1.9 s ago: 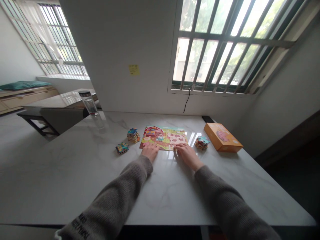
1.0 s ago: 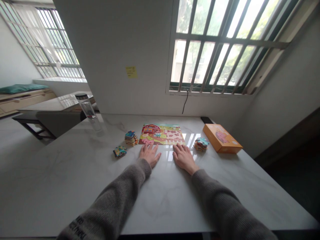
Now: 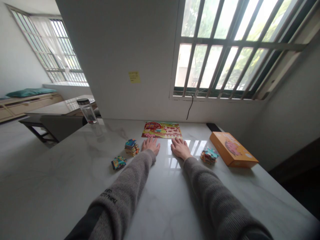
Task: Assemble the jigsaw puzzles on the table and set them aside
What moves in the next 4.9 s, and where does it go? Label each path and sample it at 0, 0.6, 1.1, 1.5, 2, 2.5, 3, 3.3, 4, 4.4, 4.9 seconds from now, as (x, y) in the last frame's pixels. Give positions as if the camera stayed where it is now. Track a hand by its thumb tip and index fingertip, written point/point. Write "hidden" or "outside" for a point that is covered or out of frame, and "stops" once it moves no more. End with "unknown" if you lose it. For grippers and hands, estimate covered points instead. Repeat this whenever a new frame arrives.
assembled farm jigsaw puzzle: (162, 130) (162, 129) (157, 129) (147, 129) (135, 128) stops
short stack of puzzle pieces: (118, 163) (118, 163) (118, 163) (118, 163) (118, 163) (118, 163) (118, 163) (118, 163) (118, 163) (119, 164) (144, 177)
left hand: (159, 144)/(157, 139) (159, 143)/(156, 138) (159, 143)/(156, 138) (158, 147)/(153, 141) (156, 153)/(152, 145) (155, 154)/(151, 146) (156, 155)/(153, 148) (156, 162)/(153, 157) (146, 170)/(148, 168) (115, 161)/(116, 157) (142, 181)/(146, 166)
right hand: (172, 145)/(172, 139) (177, 141)/(180, 136) (172, 142)/(174, 136) (164, 142)/(163, 136) (153, 142)/(151, 136) (156, 146)/(155, 140) (173, 166)/(169, 157) (172, 166)/(169, 157) (173, 167)/(170, 159) stops

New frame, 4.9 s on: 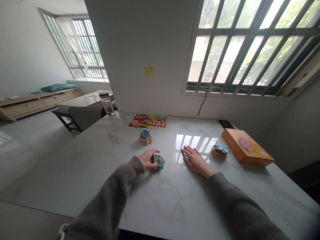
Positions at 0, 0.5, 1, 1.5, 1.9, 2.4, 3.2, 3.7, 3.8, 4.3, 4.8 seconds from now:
short stack of puzzle pieces: (158, 162) (169, 162) (170, 159) (171, 160) (174, 160) (173, 161) (172, 160) (174, 159) (174, 159) (173, 160) (172, 162)
left hand: (156, 165)/(159, 153) (166, 166)/(170, 155) (169, 166)/(170, 154) (174, 165)/(170, 159) (172, 160)/(169, 163) (169, 166)/(170, 159) (171, 165)/(172, 157) (172, 164)/(171, 158) (172, 163)/(171, 158) (172, 163)/(172, 153) (172, 167)/(173, 158)
right hand: (185, 157)/(182, 150) (176, 165)/(174, 152) (176, 163)/(174, 159) (175, 162)/(173, 154) (177, 156)/(176, 151) (176, 166)/(173, 153) (176, 165)/(171, 154) (177, 163)/(173, 154) (177, 162)/(174, 154) (176, 163)/(176, 158) (176, 166)/(175, 163)

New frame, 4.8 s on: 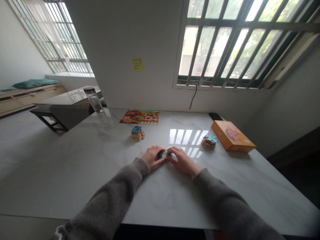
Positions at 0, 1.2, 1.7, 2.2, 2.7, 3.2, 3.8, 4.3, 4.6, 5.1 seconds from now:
teal and yellow puzzle piece: (165, 155) (165, 158) (164, 157) (166, 155) (166, 155) (166, 163) (169, 177) stops
left hand: (165, 160)/(165, 152) (165, 166)/(165, 152) (165, 165)/(161, 153) (162, 155)/(161, 150) (163, 156)/(166, 149) (166, 169)/(163, 159) (164, 181)/(165, 171) (166, 184)/(163, 171) (166, 184)/(163, 171) (163, 164)/(161, 160)
right hand: (168, 159)/(167, 156) (169, 154)/(168, 148) (170, 154)/(168, 148) (168, 157)/(167, 149) (170, 154)/(173, 155) (168, 159)/(168, 156) (166, 169)/(164, 159) (173, 179)/(170, 171) (173, 185)/(170, 171) (174, 184)/(171, 173)

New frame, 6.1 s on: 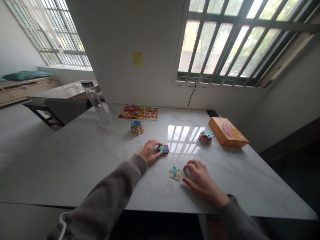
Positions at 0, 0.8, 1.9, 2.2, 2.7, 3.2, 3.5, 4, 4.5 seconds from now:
green, blue and purple puzzle piece: (164, 148) (166, 147) (169, 154) (173, 163) stops
left hand: (161, 152)/(162, 146) (166, 153)/(162, 149) (168, 160)/(166, 150) (171, 176)/(171, 166) (171, 181)/(171, 168) (171, 180)/(171, 168) (172, 180)/(171, 168) (172, 181)/(171, 171) (161, 152)/(161, 146)
right hand: (185, 178)/(184, 170) (169, 148)/(168, 141) (172, 158)/(169, 151) (177, 166)/(173, 163) (175, 165)/(173, 164) (174, 169)/(173, 165) (173, 166)/(172, 163) (175, 166)/(174, 163) (170, 180)/(170, 163)

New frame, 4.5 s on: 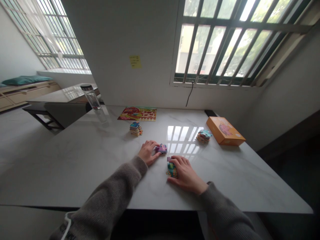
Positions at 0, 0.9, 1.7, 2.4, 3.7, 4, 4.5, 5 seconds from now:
teal and yellow puzzle piece: (172, 173) (181, 172) stops
green, blue and purple puzzle piece: (171, 163) (178, 164) stops
pink-purple puzzle piece: (161, 148) (161, 146) (164, 149) (165, 149) (180, 145) stops
purple puzzle piece: hidden hidden hidden (160, 150) (163, 148) (176, 141) (170, 142) hidden
left hand: (160, 152)/(160, 147) (160, 150)/(158, 148) (162, 151)/(164, 142) (165, 156)/(165, 142) (162, 152)/(162, 148) (160, 153)/(163, 147) (160, 152)/(160, 148) (161, 152)/(161, 144)
right hand: (169, 179)/(168, 163) (178, 154)/(175, 149) (166, 149)/(167, 151) (165, 151)/(168, 154) (166, 148)/(164, 143) (178, 140)/(178, 136) (172, 139)/(171, 136) (164, 145)/(163, 143)

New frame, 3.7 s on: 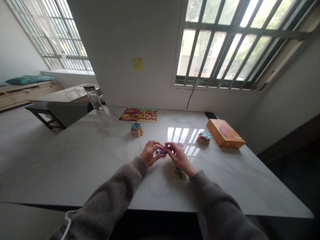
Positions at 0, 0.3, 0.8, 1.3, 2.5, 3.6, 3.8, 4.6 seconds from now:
short stack of puzzle pieces: (161, 152) (161, 152) (161, 152) (161, 152) (161, 152) (159, 150) (156, 148) (156, 145)
purple puzzle piece: (164, 149) (176, 142) (171, 143) hidden hidden hidden hidden (171, 144)
dark blue corner puzzle piece: hidden (163, 150) (163, 148) (162, 146) (162, 146) (160, 140) (160, 140) (167, 157)
left hand: (163, 153)/(162, 149) (161, 154)/(163, 148) (161, 153)/(161, 149) (162, 153)/(162, 145) (162, 153)/(160, 142) (160, 145)/(156, 137) (159, 145)/(156, 137) (164, 160)/(169, 152)
right hand: (167, 149)/(165, 144) (178, 142)/(178, 138) (172, 141)/(172, 138) (165, 146)/(164, 144) (164, 148)/(163, 142) (170, 152)/(164, 139) (170, 149)/(164, 138) (174, 146)/(168, 143)

